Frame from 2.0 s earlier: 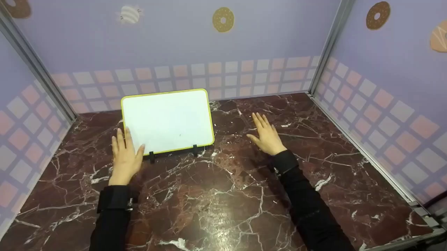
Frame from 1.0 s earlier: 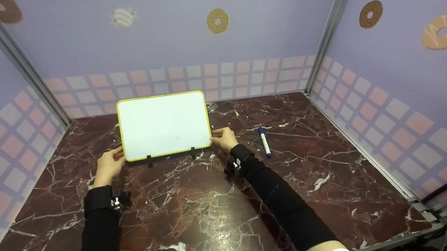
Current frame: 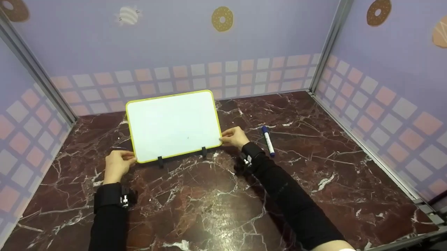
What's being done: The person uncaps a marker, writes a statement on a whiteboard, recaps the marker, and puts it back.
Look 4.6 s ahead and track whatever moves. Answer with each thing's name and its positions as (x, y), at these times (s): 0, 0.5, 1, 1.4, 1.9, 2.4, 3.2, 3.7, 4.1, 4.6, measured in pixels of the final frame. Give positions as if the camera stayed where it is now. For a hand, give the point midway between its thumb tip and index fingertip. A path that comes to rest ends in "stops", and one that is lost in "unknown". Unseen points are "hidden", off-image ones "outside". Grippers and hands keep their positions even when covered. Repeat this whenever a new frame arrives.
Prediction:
yellow-framed whiteboard: (175, 126) (184, 129) (195, 130) (205, 132) (212, 134) stops
white marker pen: (269, 142) (269, 142) (269, 142) (269, 142) (269, 142) (269, 142) (269, 142) (268, 140) (269, 139) (274, 119)
blue marker cap: (265, 130) (265, 130) (265, 130) (265, 130) (265, 130) (265, 130) (265, 130) (264, 130) (265, 130) (269, 106)
left hand: (134, 154) (145, 159) (156, 161) (165, 162) (170, 162) (171, 163) (156, 143) (150, 132) stops
right hand: (217, 136) (228, 139) (238, 142) (247, 145) (254, 149) (255, 149) (266, 132) (266, 138) (268, 137) (273, 119)

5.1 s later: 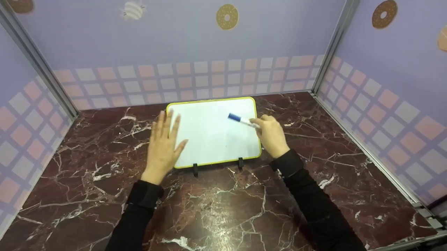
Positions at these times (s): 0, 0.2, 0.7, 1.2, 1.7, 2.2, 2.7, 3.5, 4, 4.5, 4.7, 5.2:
white marker pen: (249, 123) (235, 136) (224, 144) (224, 143) (232, 134) (232, 133) (233, 134) (229, 139) (219, 149) (224, 146) (225, 142) (229, 144)
blue marker cap: (235, 117) (221, 138) (211, 146) (210, 146) (177, 131) (149, 144) (148, 159) (147, 164) stops
left hand: (181, 125) (202, 134) (209, 144) (207, 144) (176, 129) (145, 143) (144, 157) (187, 132) (215, 149) stops
right hand: (251, 122) (238, 131) (227, 140) (228, 138) (237, 131) (237, 130) (237, 131) (234, 134) (222, 145) (224, 138) (229, 130) (221, 140)

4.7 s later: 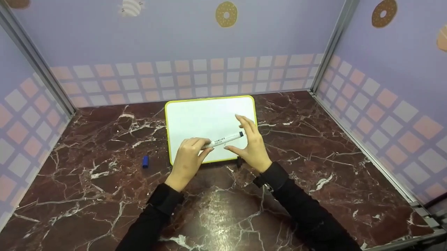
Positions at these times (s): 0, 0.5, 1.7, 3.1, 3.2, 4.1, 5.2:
white marker pen: (223, 141) (228, 142) (207, 131) (200, 133) (199, 133) (202, 131) (208, 133)
left hand: (210, 144) (214, 144) (166, 132) stops
right hand: (228, 129) (220, 139) (195, 126) (189, 130) (189, 129) (193, 126) (199, 128)

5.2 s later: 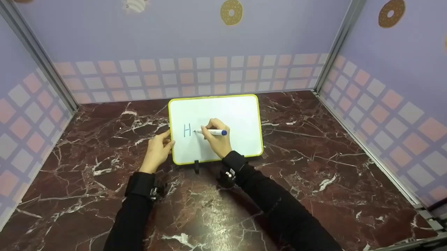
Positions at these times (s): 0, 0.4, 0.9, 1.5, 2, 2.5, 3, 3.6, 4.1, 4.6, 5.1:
white marker pen: (211, 132) (208, 131) (217, 129) (216, 126) (222, 129) (221, 125) (226, 130) (228, 127) (226, 126) (243, 125) (240, 124)
right hand: (202, 127) (200, 127) (208, 124) (206, 122) (213, 124) (211, 121) (217, 126) (221, 123) (218, 122) (234, 120) (232, 121)

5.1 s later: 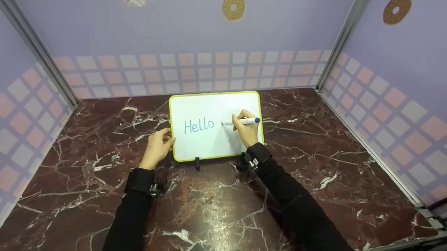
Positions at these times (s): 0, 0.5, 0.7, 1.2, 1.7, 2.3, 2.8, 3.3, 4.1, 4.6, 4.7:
white marker pen: (242, 121) (244, 121) (245, 122) (252, 121) (251, 122) (257, 120) (256, 121) (261, 116) (263, 121) stops
right hand: (233, 118) (237, 116) (239, 118) (244, 116) (245, 117) (250, 114) (250, 116) (255, 110) (258, 117) stops

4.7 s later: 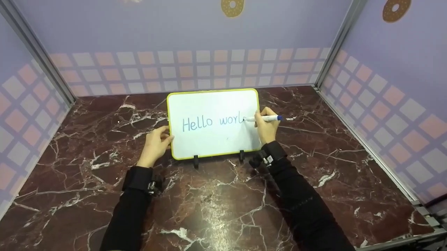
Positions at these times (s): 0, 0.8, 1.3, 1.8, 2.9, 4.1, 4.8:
white marker pen: (263, 119) (267, 119) (270, 114) (270, 115) (288, 113) (310, 116) (293, 114)
blue marker cap: hidden hidden hidden hidden hidden (148, 150) (176, 125)
left hand: (170, 129) (170, 129) (170, 129) (170, 129) (170, 129) (145, 150) (173, 122)
right hand: (257, 114) (261, 114) (264, 107) (265, 111) (282, 107) (304, 107) (285, 106)

